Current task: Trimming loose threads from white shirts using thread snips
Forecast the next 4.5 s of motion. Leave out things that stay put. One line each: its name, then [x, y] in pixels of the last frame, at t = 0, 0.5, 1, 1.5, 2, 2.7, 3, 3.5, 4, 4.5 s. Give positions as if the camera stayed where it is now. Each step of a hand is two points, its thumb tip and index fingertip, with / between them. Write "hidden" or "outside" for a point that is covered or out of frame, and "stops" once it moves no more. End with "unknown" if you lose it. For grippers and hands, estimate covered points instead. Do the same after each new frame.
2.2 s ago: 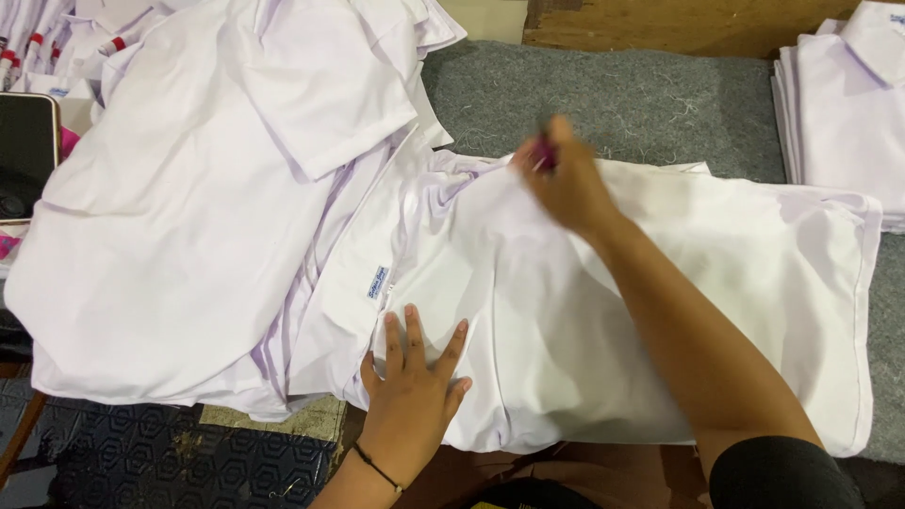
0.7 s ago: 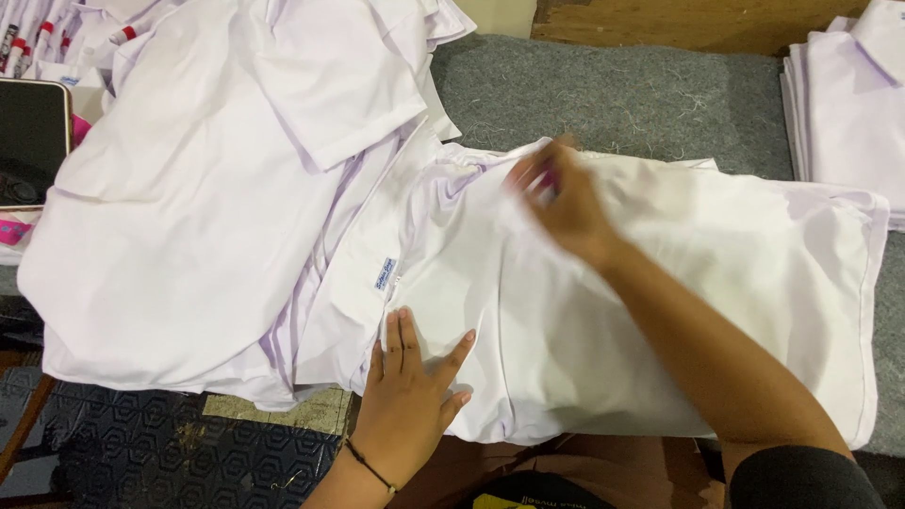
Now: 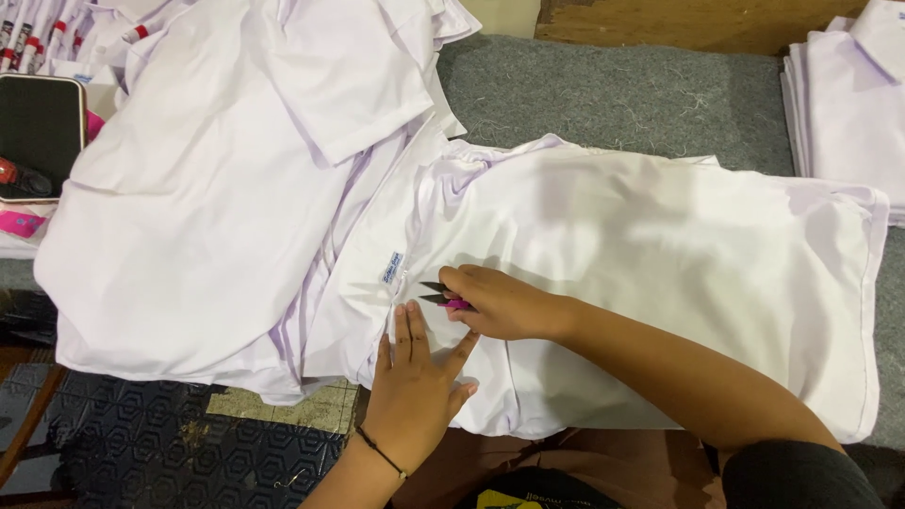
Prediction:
pink and black thread snips: [448, 298] [653, 65] [808, 194] outside [818, 351] outside outside outside stops
white shirt with blue collar label: [601, 290] [601, 290] [601, 290] [621, 303] stops
left hand: [475, 383]/[474, 329] [471, 384]/[474, 330] [507, 341]/[493, 300] [500, 310]/[499, 281] [609, 364]/[626, 331] [696, 383]/[681, 332] [699, 380]/[684, 332] [822, 428]/[835, 382] [847, 444]/[846, 395] [845, 440]/[850, 397]
right hand: [451, 315]/[463, 304] [619, 100]/[635, 77] [765, 187]/[790, 208] [873, 338]/outside [731, 341]/[752, 329] [876, 347]/[903, 330] outside [857, 355]/[881, 343] [854, 337]/[866, 337] [857, 345]/[871, 339]

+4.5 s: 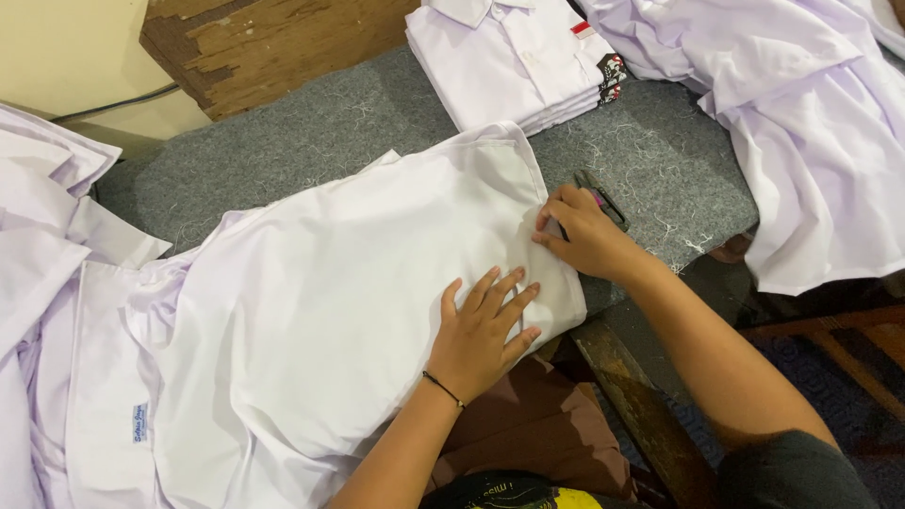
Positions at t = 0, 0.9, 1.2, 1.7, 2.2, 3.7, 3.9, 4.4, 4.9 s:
white shirt with blue collar label: [342, 318] [342, 318] [342, 318] [342, 318] [342, 318] [342, 318] [346, 311] [343, 274] [336, 266]
left hand: [538, 329]/[535, 289] [536, 329]/[532, 287] [534, 330]/[532, 287] [532, 329]/[531, 286] [532, 329]/[531, 286] [374, 284]/[368, 255] [215, 264]/[187, 233] [153, 226]/[116, 233] [155, 308]/[107, 260]
right hand: [540, 238]/[544, 229] [495, 199]/[491, 187] [487, 199]/[493, 194] [579, 161]/[571, 139] [497, 178]/[490, 169] [512, 160]/[510, 138] [479, 164]/[472, 126] [478, 54]/[487, 43] [477, 136]/[484, 120]

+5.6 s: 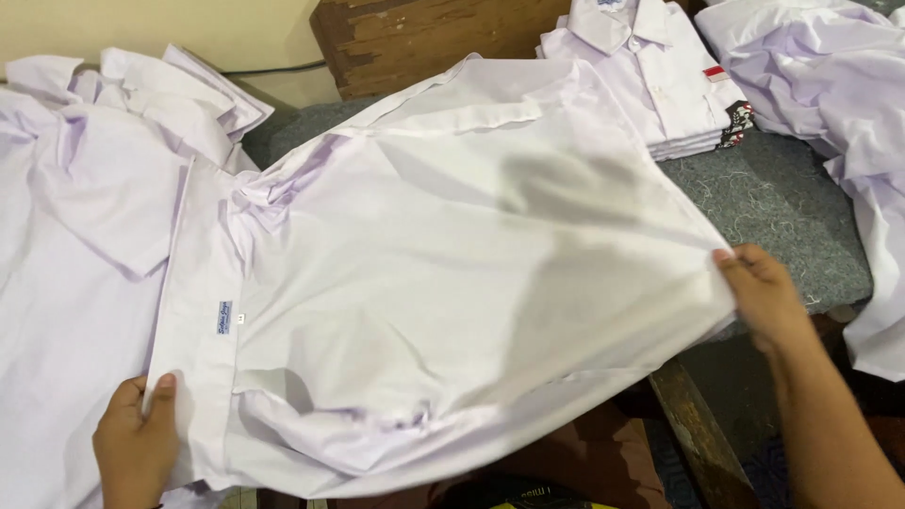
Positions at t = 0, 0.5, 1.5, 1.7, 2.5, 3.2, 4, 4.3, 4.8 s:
white shirt with blue collar label: [445, 276] [452, 291] [475, 272] [461, 270] [446, 264] stops
left hand: [165, 378]/[164, 387] [197, 402]/[162, 392] [215, 333]/[161, 299] [244, 306]/[208, 287] [299, 317]/[254, 283] [239, 338]/[218, 303] [238, 323]/[222, 303] [231, 321]/[221, 301] [228, 330]/[224, 302]

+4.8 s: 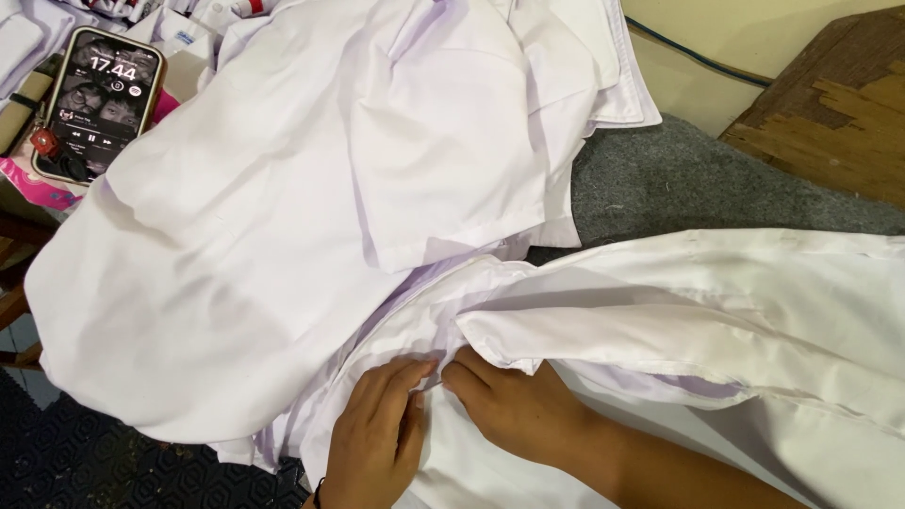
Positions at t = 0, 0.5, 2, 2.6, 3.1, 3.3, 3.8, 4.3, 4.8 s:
white shirt with blue collar label: [643, 413] [643, 413] [643, 413] [693, 446] [688, 443] [689, 442] [686, 448] [689, 455] [694, 465]
left hand: [414, 398]/[432, 363] [404, 404]/[417, 354] [427, 438]/[433, 398] [507, 401]/[510, 396] [513, 413]/[514, 415] [528, 425]/[517, 416] [521, 403]/[517, 410] [517, 402]/[517, 423] [509, 393]/[515, 421]
right hand: [479, 367]/[466, 380] [450, 377]/[439, 371] [519, 383]/[527, 374] [539, 410]/[533, 411] [533, 413]/[530, 403] [534, 411]/[533, 402] [533, 417]/[530, 405] [530, 423]/[538, 396] [529, 421]/[525, 404]

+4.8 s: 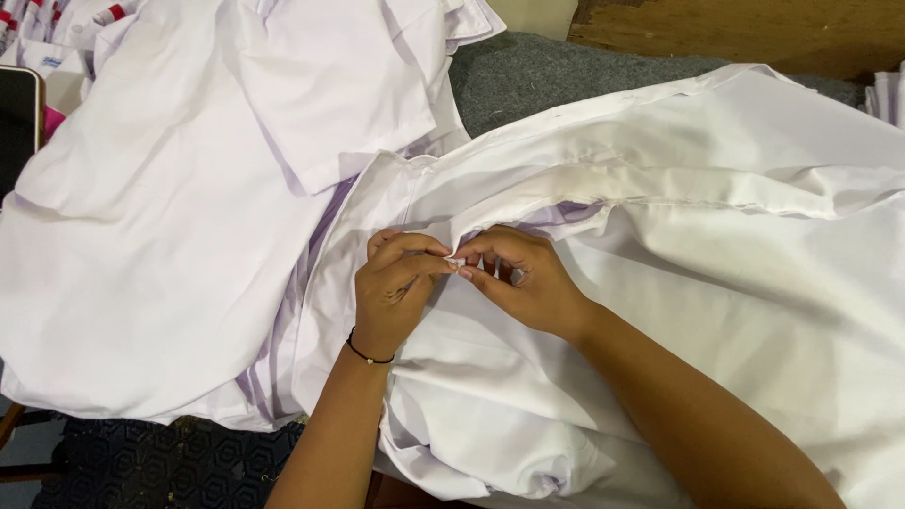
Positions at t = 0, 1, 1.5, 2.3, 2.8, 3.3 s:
pink and black thread snips: hidden hidden hidden [765, 262] [650, 232] [636, 266]
white shirt with blue collar label: [608, 283] [606, 283] [618, 287] [459, 309] stops
left hand: [443, 254]/[453, 271] [452, 256]/[451, 260] [457, 260]/[455, 263] [435, 380]/[444, 367] [544, 413]/[553, 398] [400, 290]/[394, 273]
right hand: [465, 268]/[457, 255] [466, 262]/[463, 255] [488, 244]/[481, 249] [602, 276]/[594, 262] [658, 244]/[660, 235] [653, 281]/[641, 267]

